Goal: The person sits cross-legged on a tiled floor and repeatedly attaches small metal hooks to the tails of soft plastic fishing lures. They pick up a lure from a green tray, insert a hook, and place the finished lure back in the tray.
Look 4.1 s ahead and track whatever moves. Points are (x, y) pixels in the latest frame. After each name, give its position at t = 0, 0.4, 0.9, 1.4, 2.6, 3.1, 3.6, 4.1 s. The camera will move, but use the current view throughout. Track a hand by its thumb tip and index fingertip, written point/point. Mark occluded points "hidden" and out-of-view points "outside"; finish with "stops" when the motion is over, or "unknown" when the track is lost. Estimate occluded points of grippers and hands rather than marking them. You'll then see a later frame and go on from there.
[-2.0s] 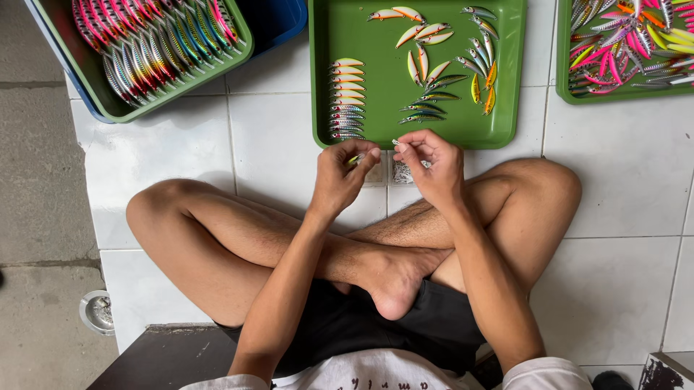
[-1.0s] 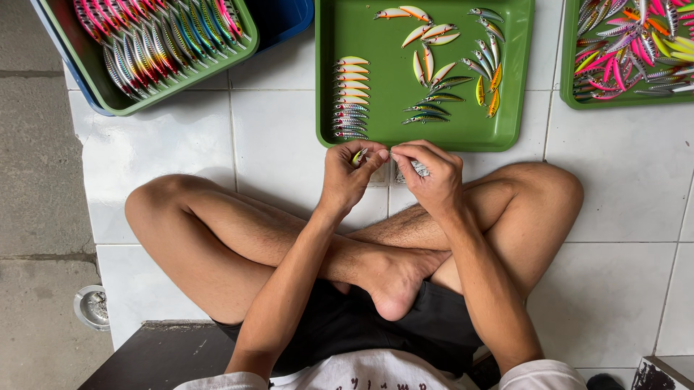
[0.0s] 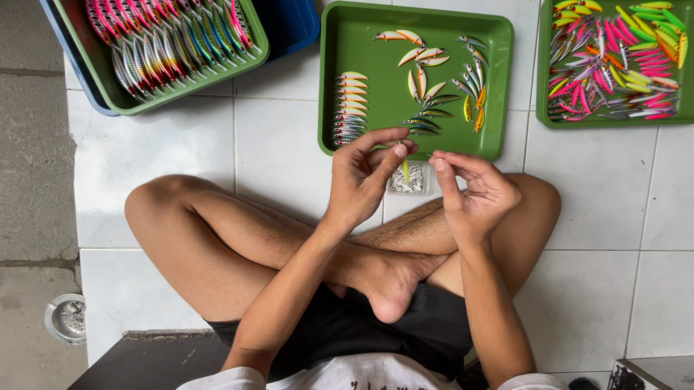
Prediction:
yellow and white fishing lure: (406, 167) (413, 169) (421, 178) (422, 185) (413, 198) (412, 198) (413, 199) (406, 193)
small metal hook: (430, 155) (423, 177) (432, 185) (431, 190) hidden hidden hidden hidden
left hand: (405, 149)/(408, 129) (405, 168)/(405, 150) (412, 175)/(416, 160) (412, 180)/(415, 170) (417, 200)/(409, 185) (420, 198)/(411, 181) (419, 197)/(410, 182) (416, 187)/(408, 174)
right hand: (438, 160)/(446, 155) (422, 175)/(432, 180) (426, 182)/(434, 191) (428, 187)/(432, 195) (418, 206)/(431, 218) (417, 203)/(433, 203) (418, 205)/(429, 208) (421, 199)/(432, 196)

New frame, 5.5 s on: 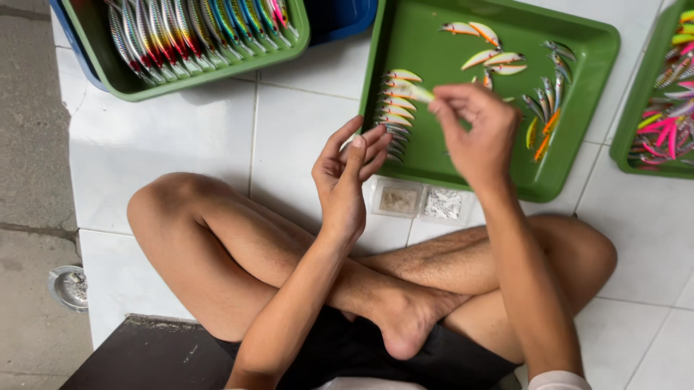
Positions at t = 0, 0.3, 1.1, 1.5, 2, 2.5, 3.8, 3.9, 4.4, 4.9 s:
yellow and white fishing lure: (415, 92) (410, 65) stops
yellow and white fishing lure: hidden hidden hidden hidden (477, 92) (456, 205) (427, 227) (411, 219) (415, 226) (422, 230)
left hand: (362, 138)/(364, 120) (371, 140)/(380, 141) (392, 149)/(395, 159) (391, 149)/(393, 158) (392, 150)/(397, 155) (450, 220)/(445, 200) (429, 193)/(435, 173) (409, 182)/(416, 164) (410, 183)/(419, 166) (417, 185)/(427, 169)
right hand: (435, 101)/(436, 90) (430, 63)/(425, 61) (421, 61)/(415, 57) (467, 43)/(467, 42) (472, 107)/(484, 103) (452, 189)/(447, 190) (473, 216)/(479, 201) (491, 210)/(487, 213) (448, 211)/(446, 204) (450, 210)/(446, 207)

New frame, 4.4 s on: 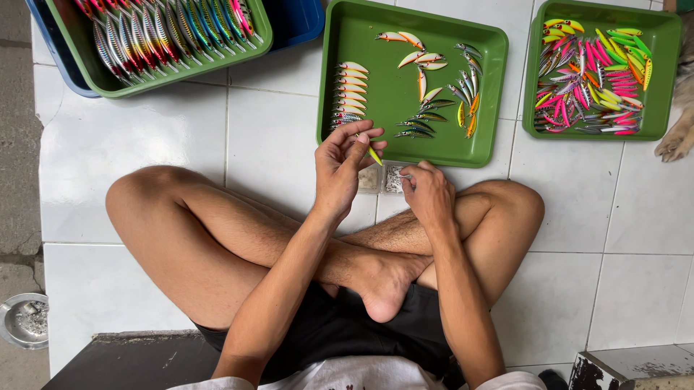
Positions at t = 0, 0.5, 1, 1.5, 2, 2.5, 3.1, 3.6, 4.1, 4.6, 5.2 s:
yellow and white fishing lure: (372, 153) (377, 159) (377, 158) (371, 155) (393, 181) hidden hidden (383, 179) (374, 167) hidden hidden
small metal hook: hidden hidden (398, 168) (403, 177) (404, 173) (405, 167) (404, 166) (403, 170) (403, 169) (413, 169) (420, 169)
left hand: (366, 135)/(371, 123) (371, 140)/(378, 128) (377, 154)/(381, 136) (378, 154)/(379, 137) (407, 181)/(407, 177) (406, 171)/(411, 165) (405, 171)/(406, 171) (399, 176)/(402, 179) (385, 161)/(386, 161) (354, 176)/(359, 179) (361, 185)/(362, 189)
right hand: (404, 181)/(401, 176) (405, 180)/(401, 179) (408, 178)/(401, 170) (409, 180)/(404, 175) (411, 165)/(411, 159) (411, 169)/(411, 162) (415, 168)/(407, 161) (409, 169)/(401, 168) (405, 173)/(402, 168) (416, 173)/(413, 168) (423, 173)/(420, 168)

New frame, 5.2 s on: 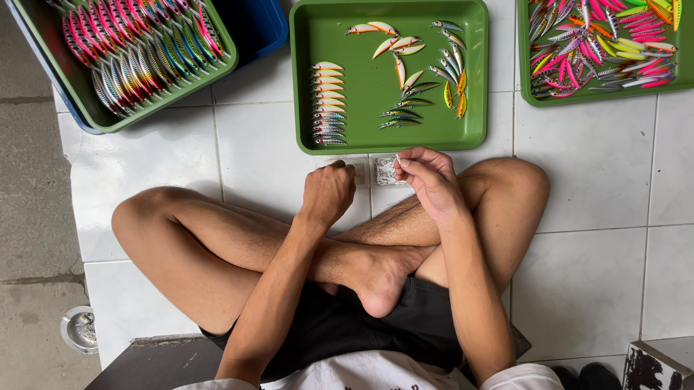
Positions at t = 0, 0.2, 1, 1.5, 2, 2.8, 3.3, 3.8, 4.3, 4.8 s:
yellow and white fishing lure: hidden hidden (313, 159) (356, 163) (366, 160) (364, 156) (363, 155) (363, 156) stops
small metal hook: (398, 157) (398, 158) (396, 156) (381, 156) (375, 168) (373, 162) (372, 160) (371, 160) (370, 161) hidden
left hand: (345, 181)/(348, 185) (340, 159)/(344, 138) (318, 160)/(329, 150) (357, 158)/(363, 139) (359, 155)/(364, 146) (351, 151)/(365, 145) (349, 152)/(363, 145) (353, 152)/(362, 147) (356, 153)/(363, 149) (370, 159)/(361, 153)
right hand: (402, 162)/(399, 156) (402, 161)/(399, 156) (400, 161)/(397, 155) (383, 158)/(383, 150) (378, 162)/(373, 158) (377, 158)/(377, 154) (376, 156)/(374, 157) (376, 158)/(371, 159) (375, 158)/(369, 161) (371, 160)/(367, 163)

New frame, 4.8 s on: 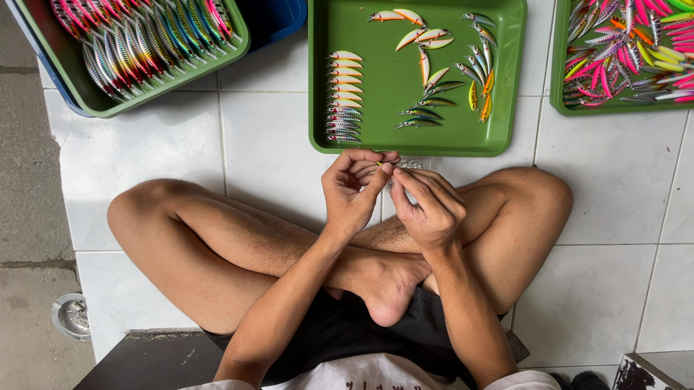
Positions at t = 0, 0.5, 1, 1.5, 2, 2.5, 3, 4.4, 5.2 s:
yellow and white fishing lure: (381, 165) (381, 165) (379, 164) (388, 168) (358, 148) (352, 39) (344, 48) stops
yellow and white fishing lure: (409, 39) (409, 39) (409, 39) (409, 39) (409, 39) (409, 39) (409, 39) (409, 39) (389, 56)
left hand: (393, 166)/(382, 158) (394, 165)/(385, 157) (389, 163)/(387, 154) (382, 154)/(385, 146) (356, 138)/(350, 129) (333, 120)/(317, 107) (337, 123)/(337, 116) (340, 123)/(343, 118) (354, 131)/(356, 130)
right hand: (397, 170)/(392, 173) (393, 172)/(395, 172) (390, 171)/(392, 179) (396, 175)/(397, 176) (353, 151)/(354, 148) (353, 39)/(352, 27) (348, 37)/(344, 34) (399, 46)/(396, 32) (393, 74)/(391, 59)

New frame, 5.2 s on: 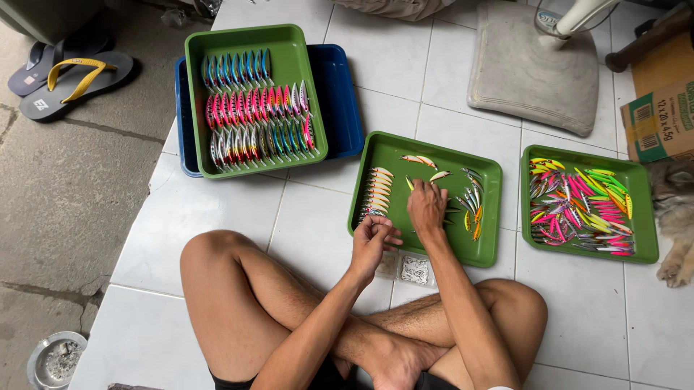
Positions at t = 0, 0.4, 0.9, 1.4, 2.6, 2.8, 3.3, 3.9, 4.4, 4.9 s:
yellow and white fishing lure: (411, 183) (398, 243) (392, 237) (394, 239) (397, 243) (395, 247) (399, 255) (411, 258) (404, 257) (402, 256)
left hand: (389, 223)/(389, 223) (400, 230)/(401, 227) (390, 227)/(391, 216) (391, 226)/(393, 217) (394, 229)/(398, 220) (394, 232)/(399, 223) (419, 262)/(415, 245) (426, 254)/(427, 251) (418, 253)/(422, 250) (419, 252)/(419, 249)
right hand: (414, 194)/(414, 185) (405, 248)/(402, 243) (464, 231)/(459, 225) (430, 265)/(424, 262) (432, 273)/(430, 273) (432, 271)/(429, 268) (418, 269)/(423, 265) (426, 255)/(433, 250) (422, 250)/(425, 245) (424, 250)/(423, 243)

